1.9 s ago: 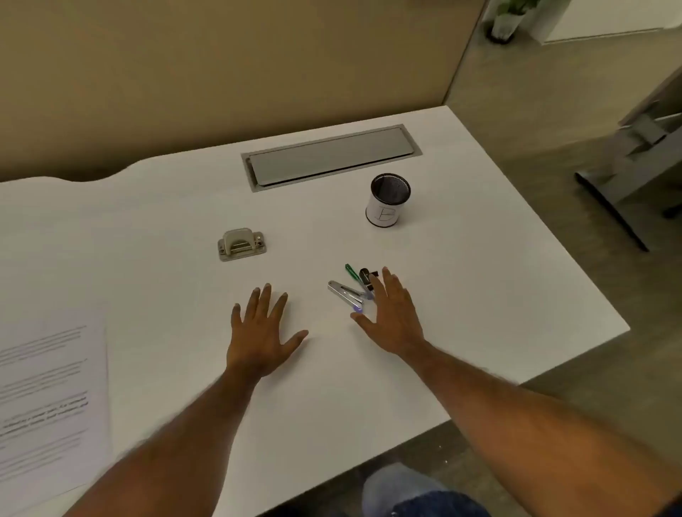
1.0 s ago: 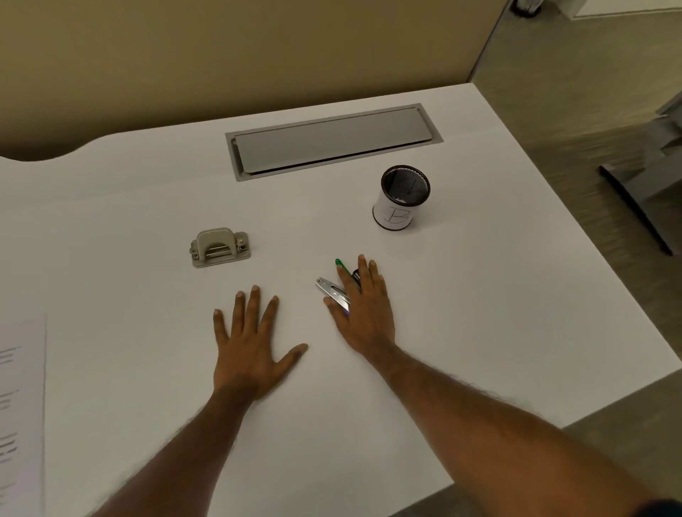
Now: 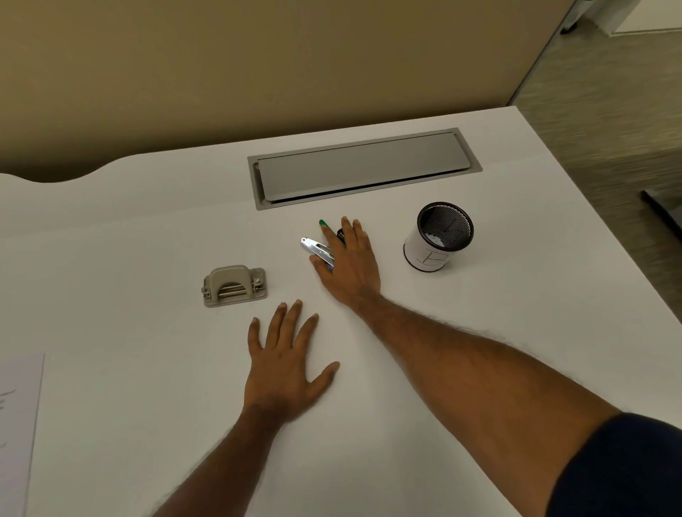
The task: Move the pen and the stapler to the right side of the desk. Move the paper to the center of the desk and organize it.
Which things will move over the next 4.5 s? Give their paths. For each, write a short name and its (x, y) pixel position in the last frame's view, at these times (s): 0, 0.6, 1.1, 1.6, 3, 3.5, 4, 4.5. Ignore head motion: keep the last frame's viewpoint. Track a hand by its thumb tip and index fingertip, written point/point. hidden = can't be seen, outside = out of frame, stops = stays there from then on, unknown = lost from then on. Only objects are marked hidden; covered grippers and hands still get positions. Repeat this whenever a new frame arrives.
bunch of stapler, green pen and binder clips: (323, 245) (314, 234) (325, 235) stops
stack of printed paper: (15, 435) (15, 435) (15, 435) (15, 435) (15, 435) (32, 454) (40, 449) (20, 453)
left hand: (334, 360)/(313, 317) (334, 358)/(313, 317) (322, 371)/(296, 322) (265, 439)/(237, 365) outside outside outside outside
right hand: (316, 256)/(328, 224) (306, 248)/(313, 214) (319, 286)/(337, 238) (286, 366)/(303, 307) outside/(24, 447) outside/(41, 442) outside/(34, 450) outside/(31, 449)

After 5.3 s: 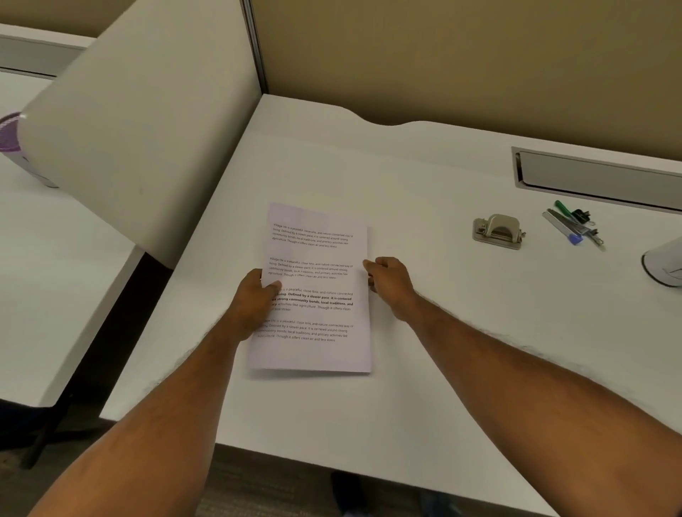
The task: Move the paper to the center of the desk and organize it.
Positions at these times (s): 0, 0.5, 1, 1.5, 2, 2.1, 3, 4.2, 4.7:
stack of printed paper: (315, 291) (365, 297) (433, 292) (480, 289) (496, 301) (504, 304) (499, 287) (490, 278) (487, 274)
left hand: (277, 283)/(277, 277) (326, 282)/(329, 273) (378, 277)/(388, 281) (447, 313)/(431, 300) (439, 298)/(440, 288) (448, 297)/(448, 287) (440, 248)/(445, 255) (433, 239)/(429, 243) (433, 235)/(431, 238)
right hand: (364, 261)/(371, 268) (408, 275)/(402, 269) (480, 286)/(475, 275) (523, 302)/(520, 291) (593, 292)/(571, 294) (588, 284)/(568, 287) (568, 285)/(557, 283) (558, 276)/(553, 275) (558, 265)/(559, 262)

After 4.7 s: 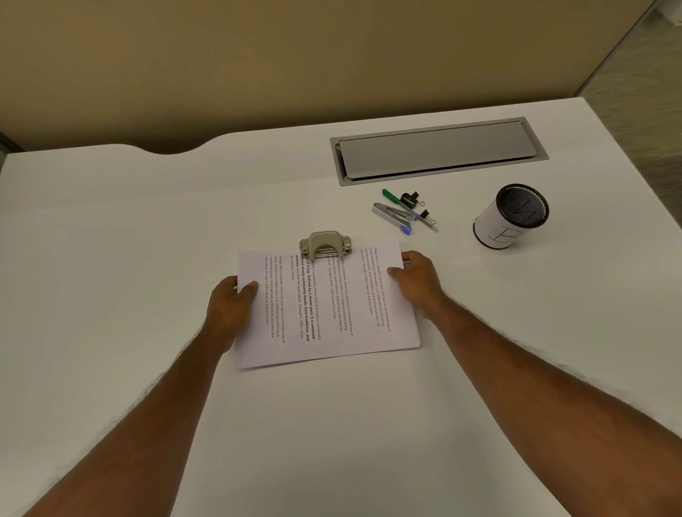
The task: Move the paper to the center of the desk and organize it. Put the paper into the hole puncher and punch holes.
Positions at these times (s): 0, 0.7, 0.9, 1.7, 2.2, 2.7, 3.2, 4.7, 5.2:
stack of printed paper: (324, 302) (329, 301) (328, 302) (325, 305) (325, 304) (324, 305) (327, 305) (336, 333) (365, 329)
left hand: (251, 281)/(254, 282) (255, 283)/(252, 282) (254, 283)/(251, 283) (253, 284)/(253, 284) (253, 284)/(253, 285) (253, 285)/(253, 285) (253, 284)/(252, 284) (256, 338)/(264, 333) (289, 364)/(291, 348)
right hand: (391, 267)/(395, 260) (391, 263)/(395, 254) (383, 248)/(398, 232) (291, 209)/(300, 205) (296, 212)/(297, 186) (294, 214)/(297, 186) (287, 202)/(302, 193) (428, 365)/(432, 413) (396, 344)/(398, 318)

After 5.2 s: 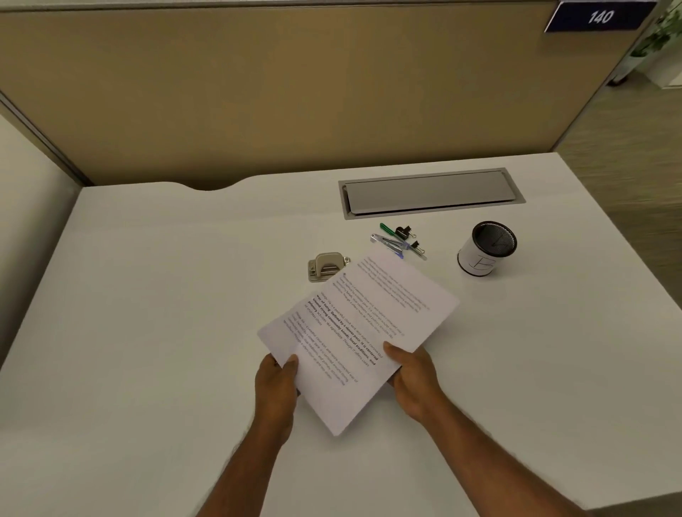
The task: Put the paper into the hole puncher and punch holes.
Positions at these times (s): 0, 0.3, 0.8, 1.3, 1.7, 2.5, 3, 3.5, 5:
stack of printed paper: (357, 333) (354, 313) (338, 303) (339, 317) (343, 320) (344, 320) (348, 314) (348, 309) (298, 309)
left hand: (293, 358)/(295, 346) (272, 323)/(264, 309) (285, 319)/(287, 309) (293, 324)/(286, 309) (297, 322)/(288, 308) (312, 330)/(290, 307) (311, 325)/(298, 303) (312, 318)/(302, 301) (241, 316)/(242, 303)
right hand: (382, 346)/(384, 325) (387, 322)/(385, 301) (375, 315)/(378, 292) (377, 318)/(390, 294) (377, 315)/(387, 292) (379, 320)/(394, 293) (381, 319)/(388, 296) (381, 312)/(390, 291) (349, 305)/(348, 292)

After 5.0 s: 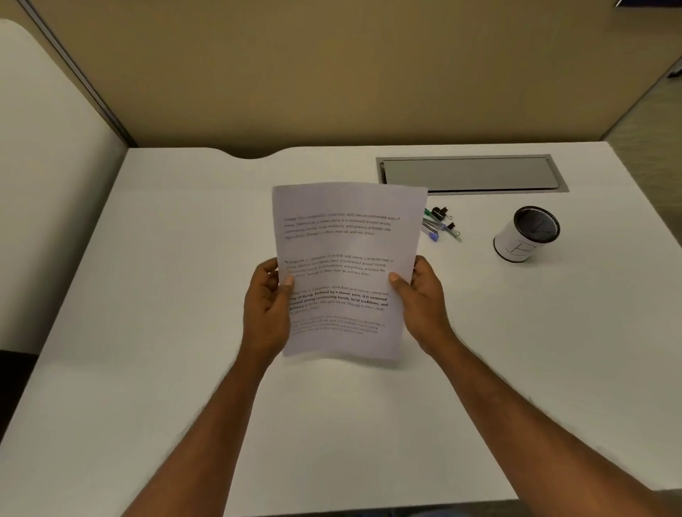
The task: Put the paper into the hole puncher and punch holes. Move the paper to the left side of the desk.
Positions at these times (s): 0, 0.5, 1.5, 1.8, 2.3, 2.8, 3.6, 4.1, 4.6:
stack of printed paper: (345, 273) (323, 270) (256, 316) (221, 333) (186, 335) stops
left hand: (288, 276)/(291, 263) (277, 285)/(279, 275) (200, 299)/(218, 301) (163, 320)/(179, 319) (134, 322)/(132, 315) (124, 321)/(129, 313) (207, 317)/(196, 302) (306, 334)/(285, 298) (350, 341)/(330, 304)
right hand: (391, 275)/(392, 262) (362, 276)/(362, 259) (310, 318)/(303, 315) (269, 330)/(264, 329) (228, 333)/(227, 333) (220, 327)/(237, 326) (273, 334)/(277, 316) (340, 347)/(355, 301) (381, 342)/(395, 305)

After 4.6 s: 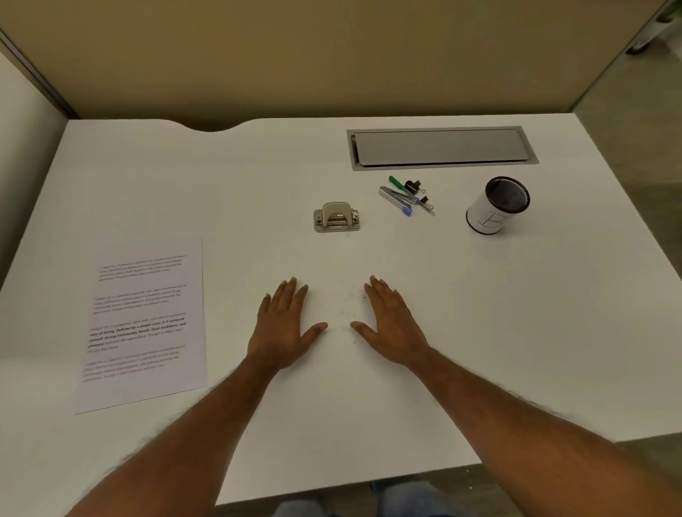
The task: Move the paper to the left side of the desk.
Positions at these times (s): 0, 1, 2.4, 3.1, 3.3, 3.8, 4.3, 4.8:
small paper scraps: (347, 296) hidden hidden (338, 315) stops
left hand: (323, 319)/(302, 283) (352, 348)/(330, 297) (331, 354)/(307, 306) (337, 343)/(328, 301) (321, 344)/(311, 302) (319, 344)/(301, 302) (321, 360)/(296, 303) (319, 339)/(292, 285)
right hand: (355, 319)/(369, 281) (346, 322)/(338, 292) (339, 349)/(337, 309) (339, 341)/(347, 304) (347, 343)/(370, 306) (328, 338)/(357, 300) (319, 352)/(342, 294) (326, 301)/(346, 263)

